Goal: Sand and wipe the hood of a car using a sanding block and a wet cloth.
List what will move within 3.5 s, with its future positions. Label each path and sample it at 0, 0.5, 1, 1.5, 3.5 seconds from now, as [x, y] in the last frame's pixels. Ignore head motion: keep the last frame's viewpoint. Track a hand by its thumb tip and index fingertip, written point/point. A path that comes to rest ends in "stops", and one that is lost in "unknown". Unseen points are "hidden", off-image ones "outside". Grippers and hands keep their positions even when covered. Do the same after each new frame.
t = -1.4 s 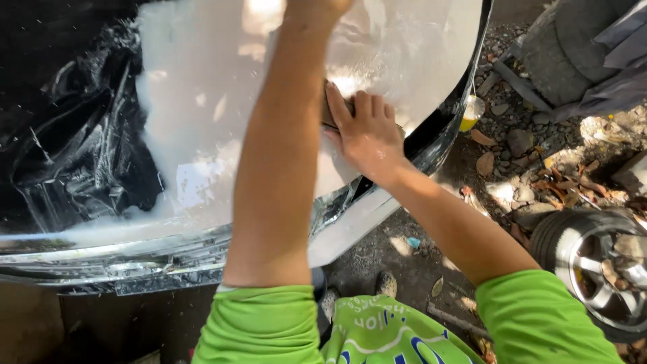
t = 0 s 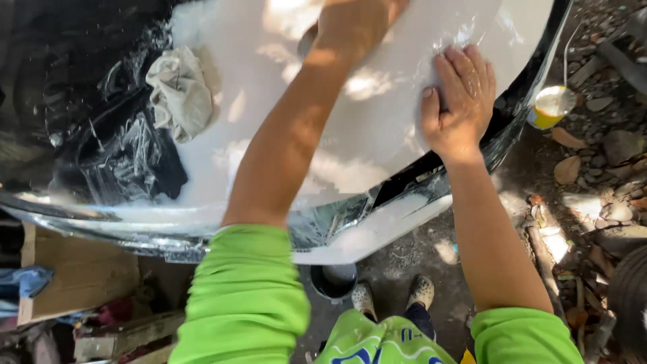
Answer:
dark sanding block: [346, 22] [330, 11] outside hidden hidden
left hand: [385, 30]/outside [374, 17]/outside [361, 16]/outside unknown
right hand: [429, 93]/[436, 62] [430, 81]/[431, 55] [431, 73]/[434, 45] [449, 63]/[447, 42] [433, 11]/outside

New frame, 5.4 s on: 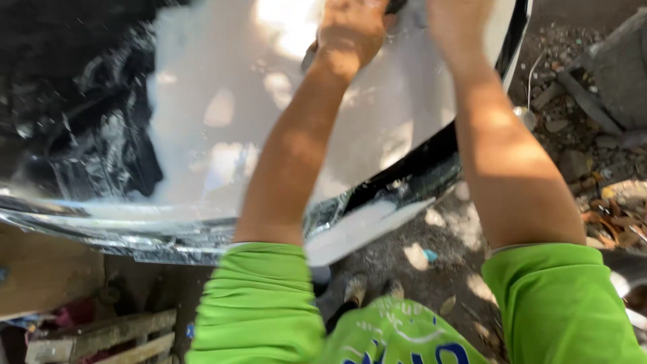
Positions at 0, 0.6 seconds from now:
dark sanding block: [352, 30] [370, 69]
left hand: [379, 34]/[370, 10] [380, 79]/[390, 30]

